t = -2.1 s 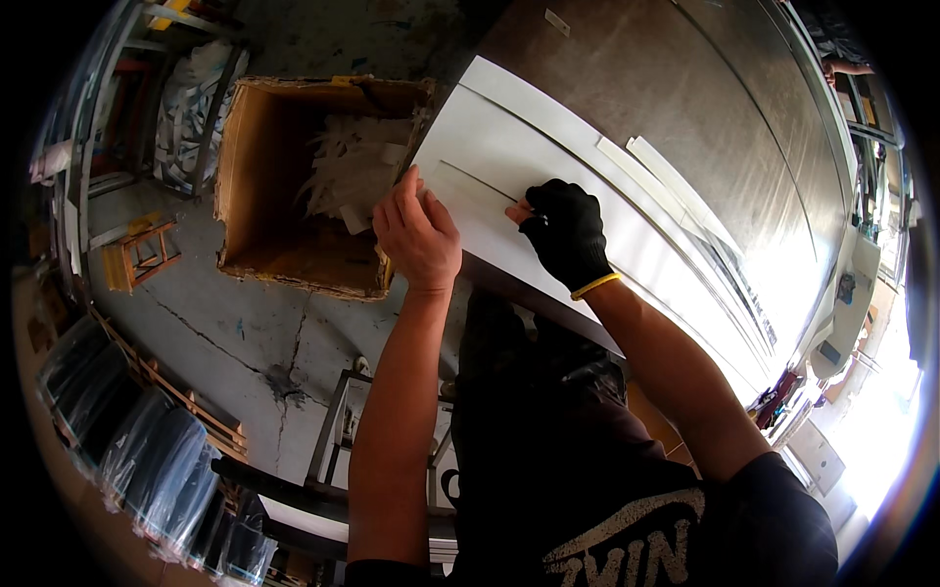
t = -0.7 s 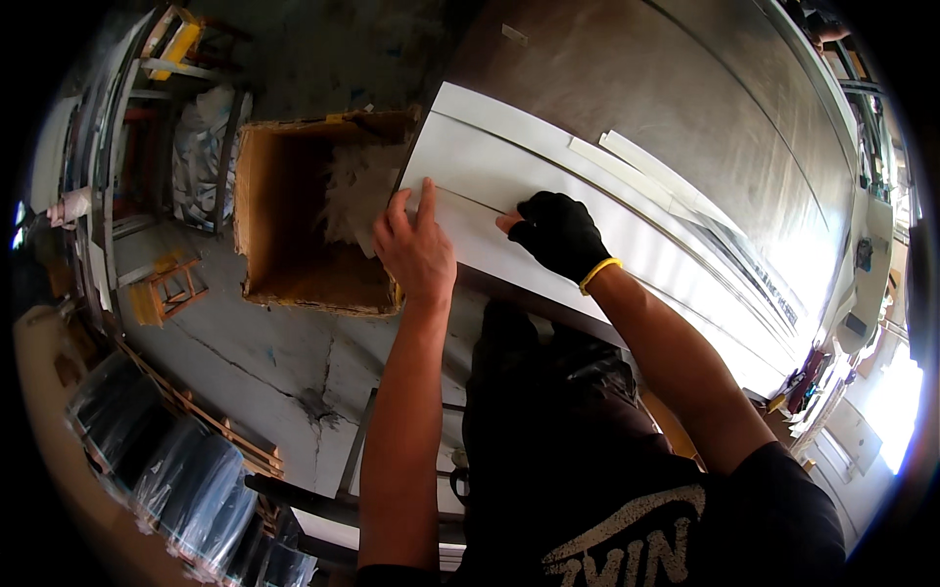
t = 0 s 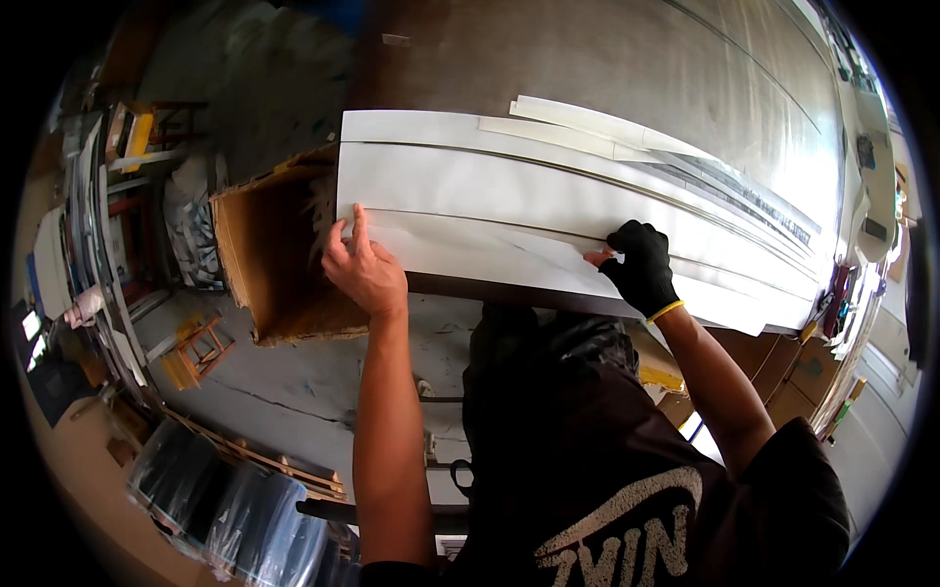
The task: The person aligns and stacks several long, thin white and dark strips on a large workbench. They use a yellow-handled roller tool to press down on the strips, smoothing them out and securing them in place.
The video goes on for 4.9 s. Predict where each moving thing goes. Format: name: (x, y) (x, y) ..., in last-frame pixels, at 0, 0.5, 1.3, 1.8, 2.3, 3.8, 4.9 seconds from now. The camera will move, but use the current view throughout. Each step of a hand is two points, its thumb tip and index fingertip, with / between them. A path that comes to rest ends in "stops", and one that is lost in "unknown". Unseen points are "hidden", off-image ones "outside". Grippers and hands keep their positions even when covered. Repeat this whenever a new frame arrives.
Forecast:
white tapered backing strip: (573, 264) (568, 264) (570, 264) (563, 266) (607, 266) stops
long thin metal rod: (595, 239) (583, 239) (584, 242) (567, 243) (582, 242) (615, 254) (617, 248)
left hand: (364, 244)/(360, 206) (359, 245)/(356, 207) (355, 246)/(353, 207) (478, 254)/(474, 215) (475, 254)/(470, 216) (436, 252)/(442, 215) (489, 257)/(490, 216)
right hand: (590, 260)/(611, 255) (589, 250)/(611, 247) (589, 249)/(606, 243) (583, 248)/(600, 247) (680, 280)/(698, 272) (756, 291)/(765, 297) (618, 285)/(636, 243)

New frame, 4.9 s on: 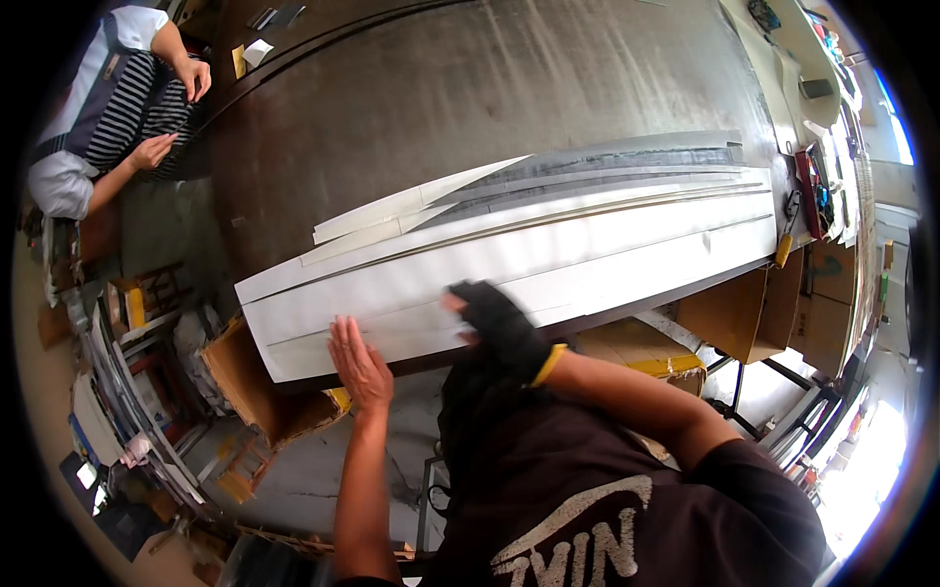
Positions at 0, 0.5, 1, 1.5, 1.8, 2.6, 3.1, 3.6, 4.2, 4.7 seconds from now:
white tapered backing strip: (521, 298) (521, 298) (521, 298) (521, 298) (521, 298) (521, 298) (521, 298) (521, 298) (532, 283) (425, 335)
left hand: (372, 345)/(355, 316) (408, 343)/(384, 311) (398, 344)/(375, 314) (461, 328)/(426, 297) (469, 326)/(441, 295) (476, 315)/(448, 287) (451, 331)/(415, 300) (429, 331)/(400, 300) (452, 324)/(413, 292) (366, 371)/(374, 345)
right hand: (472, 331)/(455, 294) (489, 329)/(491, 276) (671, 254)/(688, 218) (520, 324)/(497, 283) (417, 364)/(378, 334) (305, 411)/(276, 381) (583, 293)/(586, 247) (690, 243)/(697, 223) (644, 283)/(643, 278) (384, 473)/(356, 466)

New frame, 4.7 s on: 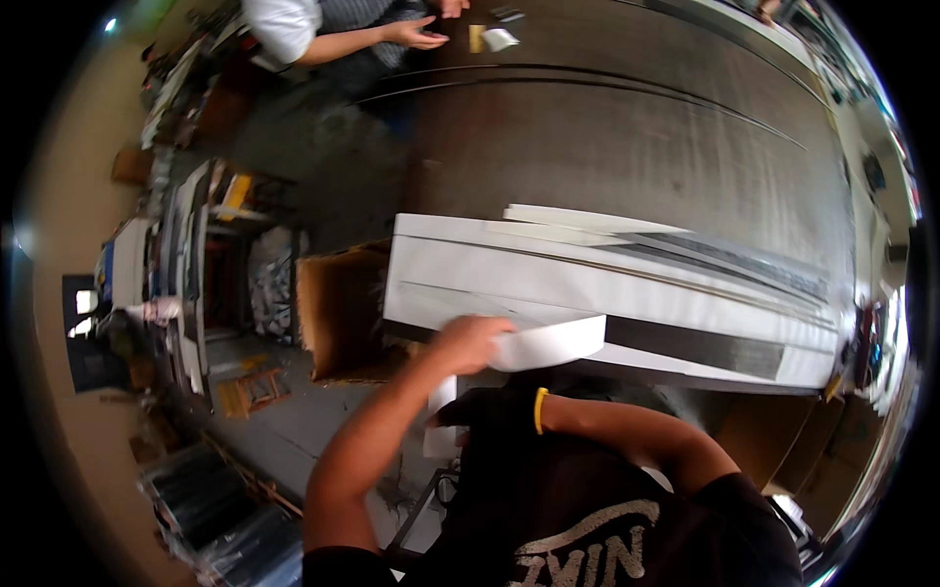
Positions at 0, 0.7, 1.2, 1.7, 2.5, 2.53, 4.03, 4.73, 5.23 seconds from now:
yellow-handled pressing tool: (840, 373) (840, 373) (840, 373) (840, 373) (840, 373) (835, 360) (731, 373) (648, 359) (350, 316)
white tapered backing strip: (521, 349) (357, 349) hidden hidden hidden hidden hidden hidden hidden
left hand: (489, 346)/(506, 328) (334, 330)/(321, 309) (558, 339)/(550, 300) (562, 339)/(551, 298) (550, 340)/(541, 297) (550, 340)/(542, 296) (516, 332)/(510, 297) (467, 339)/(462, 314) (379, 373)/(370, 355)
right hand: (461, 443)/(435, 426) (602, 418)/(600, 399) (729, 379)/(732, 369) (773, 353)/(792, 333) (808, 358)/(831, 361) (809, 366)/(829, 369) (714, 392)/(715, 396) (632, 380)/(634, 390) (368, 342)/(384, 337)

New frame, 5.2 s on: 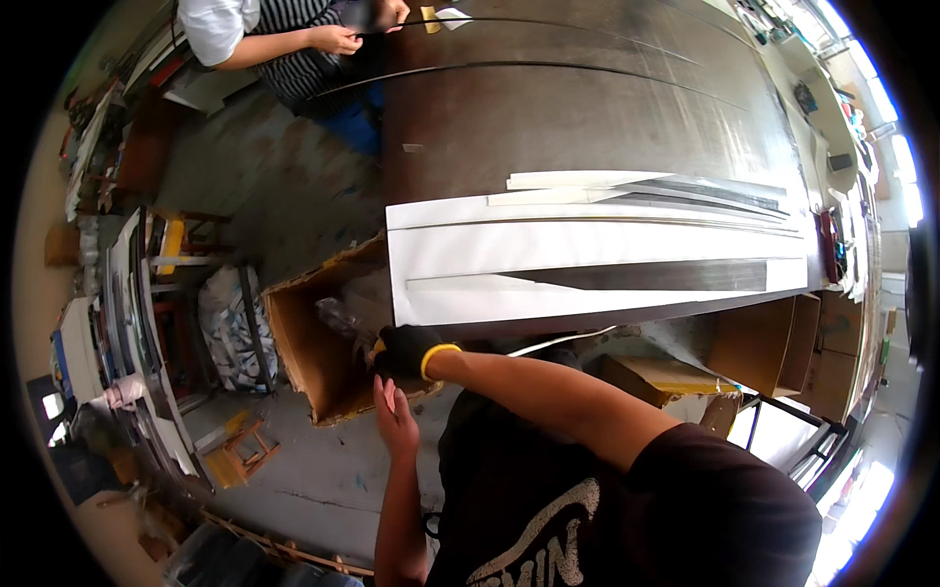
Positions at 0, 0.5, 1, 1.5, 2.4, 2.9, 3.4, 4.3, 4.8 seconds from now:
yellow-handled pressing tool: (357, 335) (694, 256) (712, 249) (712, 249) (702, 288) (747, 284) (456, 313) (716, 243) (711, 245)
left hand: (396, 391)/(377, 375) (536, 319)/(526, 280) (556, 307)/(546, 265) (555, 306)/(543, 264) (556, 306)/(544, 264) (551, 303)/(529, 265) (426, 371)/(398, 349) (555, 306)/(545, 266) (548, 307)/(535, 266)
right hand: (379, 360)/(392, 350) (675, 295)/(689, 280) (698, 286)/(713, 259) (695, 287)/(710, 258) (691, 313)/(695, 314) (738, 296)/(734, 307) (462, 351)/(473, 333) (702, 277)/(716, 254) (696, 282)/(711, 255)

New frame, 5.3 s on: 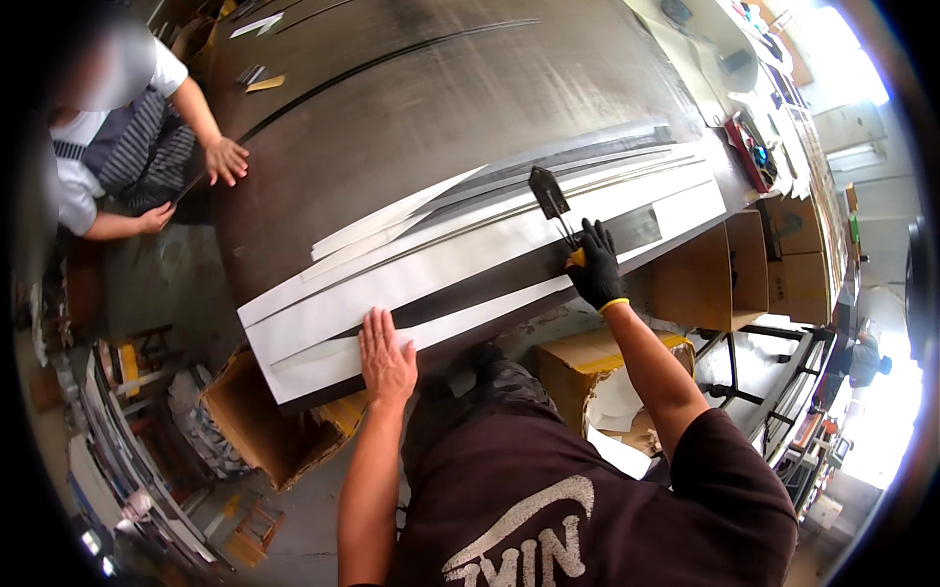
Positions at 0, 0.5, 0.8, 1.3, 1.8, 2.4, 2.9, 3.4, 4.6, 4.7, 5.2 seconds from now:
yellow-handled pressing tool: (562, 225) (448, 324) (587, 266) (620, 248) (274, 401) (531, 271) (721, 213) (732, 181) stops
long thin metal rod: (505, 263) (505, 263) (505, 263) (505, 263) (505, 263) (505, 263) (505, 263) (504, 270) (525, 279) (526, 280) (523, 292)
left hand: (411, 342)/(382, 310) (412, 341)/(383, 310) (405, 345)/(377, 314) (371, 347)/(351, 325) (337, 442)/(324, 429) (382, 388)/(373, 370) (497, 304)/(488, 289) (514, 284)/(505, 281) (486, 288)/(498, 296) (489, 288)/(500, 296) (493, 301)/(496, 313)
right hand: (570, 264)/(577, 235) (464, 352)/(480, 344) (586, 290)/(597, 286) (610, 267)/(614, 278) (312, 416)/(317, 397) (535, 310)/(548, 292) (707, 225)/(714, 231) (664, 208)/(661, 202) (704, 209)/(703, 205) (697, 209)/(696, 204) (677, 223)/(679, 221)

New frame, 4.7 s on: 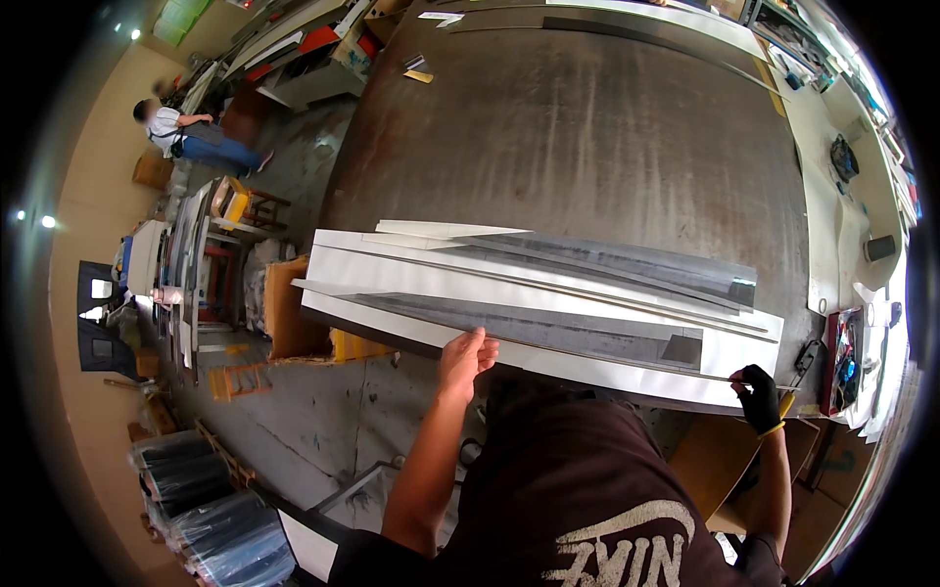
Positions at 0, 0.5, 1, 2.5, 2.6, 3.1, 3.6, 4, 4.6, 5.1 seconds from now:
dark tapered strip: (532, 329) (530, 340) (526, 341) (543, 356) (556, 358) (546, 358) (553, 351) stops
long thin metal rod: (546, 349) (542, 359) (535, 358) (547, 372) (558, 372) (551, 369) stops
left hand: (480, 329)/(487, 341) (491, 344)/(489, 355) (444, 341)/(447, 334) (500, 359)/(509, 347) (509, 358)/(515, 351) (356, 315)/(356, 311) (332, 318)/(325, 302) (348, 329)/(344, 309) (342, 328)/(341, 308) (339, 326)/(339, 306)
right hand: (733, 389)/(735, 383) (712, 390)/(715, 390) (581, 371)/(584, 360) (564, 374)/(569, 361) (560, 369)/(563, 358) (573, 369)/(575, 364) (589, 391)/(592, 376) (605, 413)/(612, 401) (601, 407)/(613, 390) (595, 393)/(614, 372)

